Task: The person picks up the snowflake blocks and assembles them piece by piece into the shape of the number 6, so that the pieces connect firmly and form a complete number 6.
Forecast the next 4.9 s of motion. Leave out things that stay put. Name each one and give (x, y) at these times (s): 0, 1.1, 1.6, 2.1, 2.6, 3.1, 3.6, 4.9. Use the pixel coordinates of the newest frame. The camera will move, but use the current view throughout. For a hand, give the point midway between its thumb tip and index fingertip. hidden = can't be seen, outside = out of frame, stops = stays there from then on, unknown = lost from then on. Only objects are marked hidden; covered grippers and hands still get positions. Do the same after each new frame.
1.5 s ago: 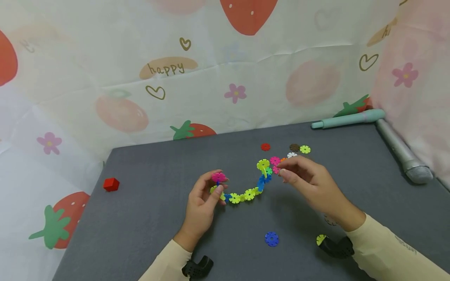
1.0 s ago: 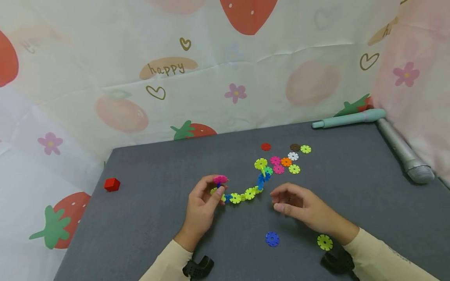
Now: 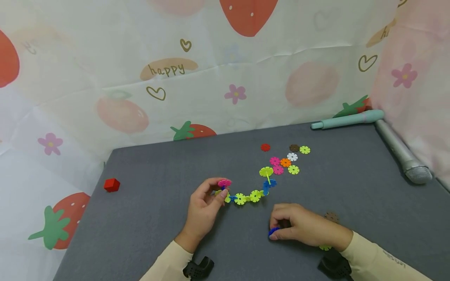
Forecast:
multicolored snowflake block assembly: (255, 196) (247, 200) (248, 199) (245, 200) (244, 200) (246, 202) (256, 196) (257, 197)
dark blue snowflake block: (274, 231) (247, 186) (245, 181) (242, 180) (240, 180) (238, 179) (228, 177) (227, 180)
right hand: (266, 229) (247, 186) (244, 181) (242, 181) (240, 182) (241, 178) (282, 167) (318, 210)

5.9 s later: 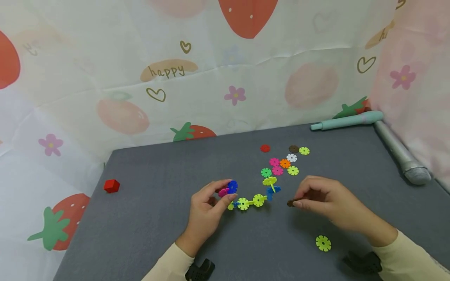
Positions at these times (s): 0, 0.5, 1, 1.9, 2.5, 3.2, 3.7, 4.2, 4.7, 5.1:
multicolored snowflake block assembly: (258, 201) (258, 202) (259, 201) (258, 200) (260, 198) (256, 191) (257, 192) (258, 191) (258, 191) (261, 195)
dark blue snowflake block: (232, 187) (235, 188) (238, 190) (237, 191) (232, 188) (228, 187) (230, 190) (231, 193) (233, 194) (237, 195)
brown snowflake block: (292, 203) (254, 194) (249, 188) (246, 188) (238, 182) (232, 179) (236, 182) (237, 185) (239, 186) (243, 187)
lime snowflake block: (323, 243) (323, 243) (323, 243) (323, 243) (323, 243) (323, 243) (323, 243) (320, 243) (302, 221) (280, 200)
right hand: (289, 199) (256, 194) (251, 188) (247, 189) (261, 172) (303, 178) (304, 219) (311, 235) (296, 216) (278, 199)

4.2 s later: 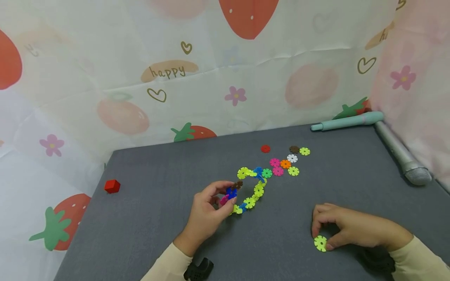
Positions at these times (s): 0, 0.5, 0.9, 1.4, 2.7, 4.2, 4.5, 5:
multicolored snowflake block assembly: (258, 191) (259, 191) (262, 195) (258, 189) (261, 193) (266, 199) (266, 198) (269, 204)
lime snowflake block: (321, 243) (303, 221) (280, 201) (252, 199) (251, 183) stops
right hand: (312, 235) (296, 217) (278, 199) (254, 194) (258, 179) stops

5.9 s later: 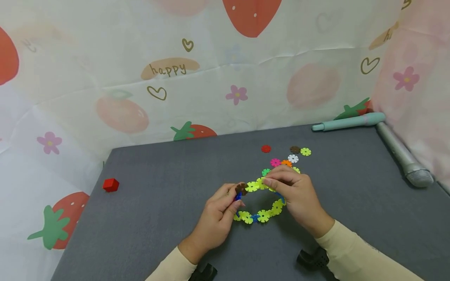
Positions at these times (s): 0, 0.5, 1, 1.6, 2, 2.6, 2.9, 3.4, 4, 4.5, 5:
multicolored snowflake block assembly: (276, 208) (275, 209) (274, 210) (277, 211) (273, 228) (275, 229) (274, 228) (274, 230) stops
dark blue snowflake block: (238, 197) (236, 197) (237, 197) (237, 195) (235, 199) (233, 203) (233, 205) hidden hidden hidden hidden
brown snowflake block: (242, 188) (241, 189) (241, 189) (241, 187) (238, 193) (240, 201) (239, 202) (236, 208) hidden hidden hidden
lime snowflake block: (252, 187) (251, 187) (251, 188) (251, 186) (247, 193) (248, 199) (246, 199) (244, 205) stops
lime snowflake block: (296, 170) (296, 170) (296, 170) (296, 170) (296, 170) (296, 170) (293, 171) (294, 172) (270, 189) (264, 197) (262, 199)
left hand: (241, 192) (240, 190) (240, 192) (239, 190) (234, 187) (234, 195) (233, 197) (243, 203) (250, 202) stops
right hand: (259, 178) (258, 180) (258, 180) (257, 180) (261, 179) (286, 154) (288, 163) (288, 172) (268, 188) (262, 195) (261, 197)

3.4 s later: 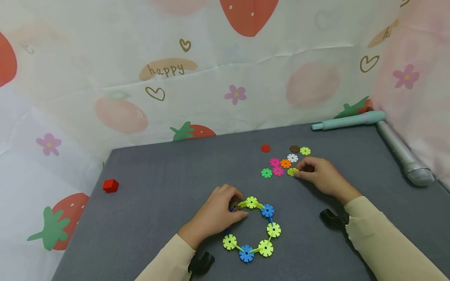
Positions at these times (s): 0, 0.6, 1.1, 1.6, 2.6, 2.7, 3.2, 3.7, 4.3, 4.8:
lime snowflake block: (292, 172) (268, 189) (262, 197) (260, 199) (257, 198) stops
right hand: (287, 171) (268, 188) (262, 195) (260, 197) (259, 188) (263, 178) (290, 142) (303, 133) (298, 152) (296, 152)

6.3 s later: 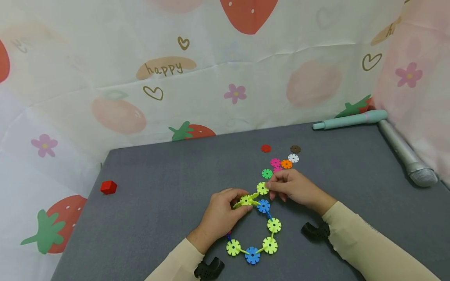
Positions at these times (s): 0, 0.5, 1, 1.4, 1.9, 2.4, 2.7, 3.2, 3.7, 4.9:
brown snowflake block: (295, 149) (295, 149) (295, 149) (295, 149) (295, 149) (295, 149) (295, 149) (295, 148) (298, 149) (273, 186)
right hand: (262, 186) (260, 188) (262, 189) (261, 188) (269, 165) (288, 143) (295, 138) (287, 148) (291, 149) (271, 185)

